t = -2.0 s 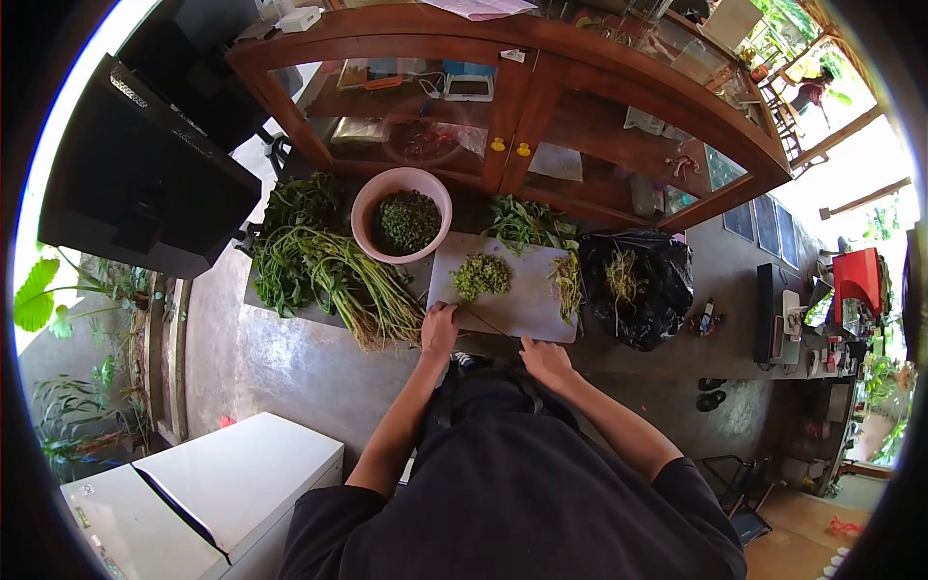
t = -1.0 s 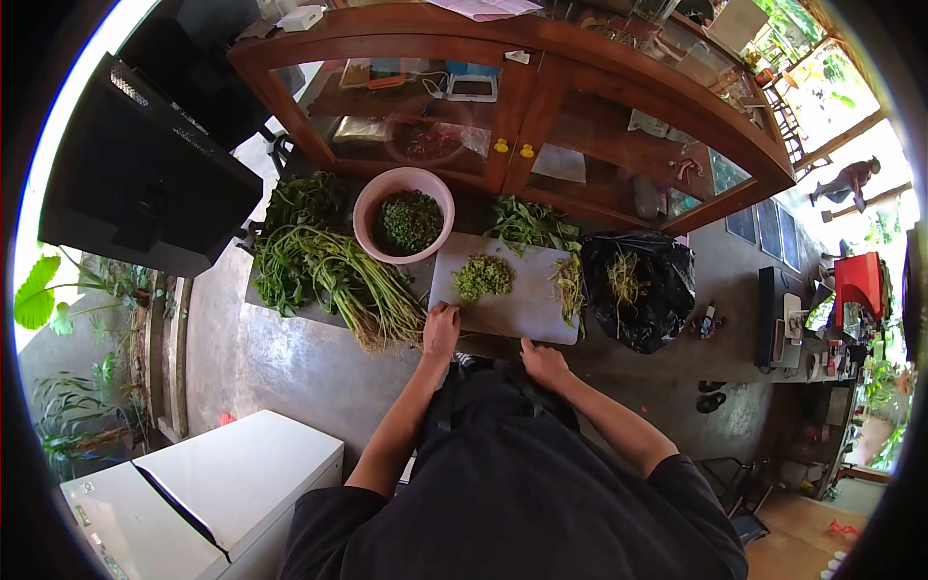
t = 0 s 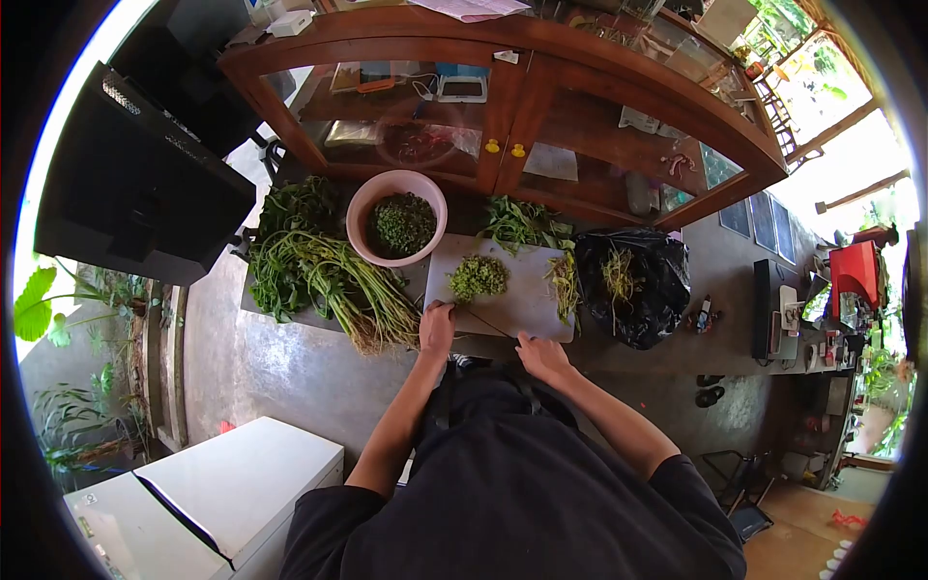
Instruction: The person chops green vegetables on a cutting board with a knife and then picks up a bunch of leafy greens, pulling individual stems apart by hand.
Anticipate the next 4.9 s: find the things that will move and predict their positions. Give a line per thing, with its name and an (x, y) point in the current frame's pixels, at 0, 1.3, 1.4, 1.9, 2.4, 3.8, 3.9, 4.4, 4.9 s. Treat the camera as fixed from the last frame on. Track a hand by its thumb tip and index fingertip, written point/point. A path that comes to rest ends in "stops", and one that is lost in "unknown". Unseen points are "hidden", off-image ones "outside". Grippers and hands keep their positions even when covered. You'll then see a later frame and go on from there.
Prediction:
right hand: (517, 345)/(526, 336) (509, 340)/(515, 331) (513, 338)/(520, 331) (518, 343)/(526, 334) (517, 346)/(525, 337) (523, 336)/(524, 330) (524, 333)/(522, 325) (529, 330)/(527, 316) (538, 334)/(531, 321)

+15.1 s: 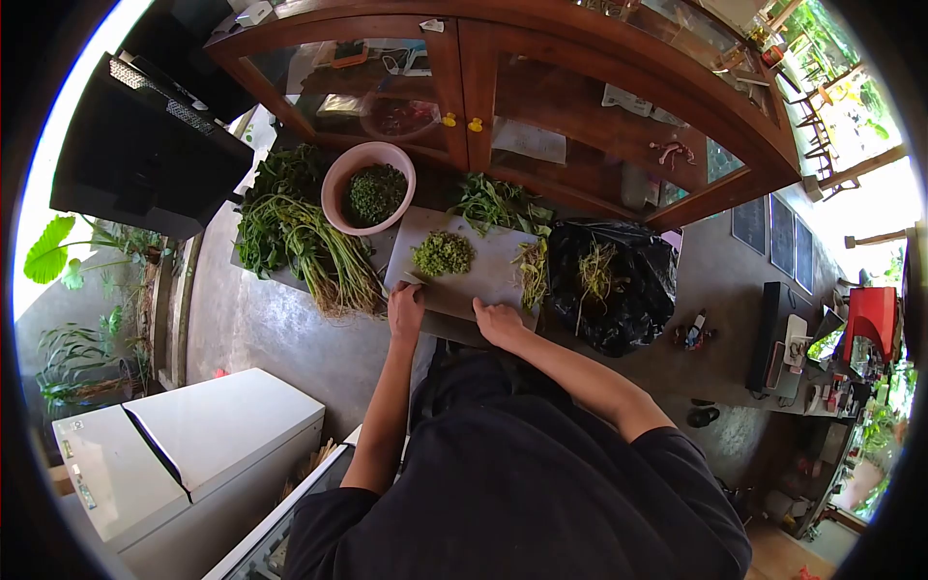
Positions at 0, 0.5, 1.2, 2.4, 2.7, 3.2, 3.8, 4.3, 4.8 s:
right hand: (482, 312)/(479, 296) (490, 314)/(492, 297) (481, 313)/(480, 302) (488, 317)/(493, 307) (487, 323)/(495, 314) (484, 315)/(479, 301) (487, 313)/(486, 300) (489, 316)/(492, 304) (483, 319)/(483, 309)

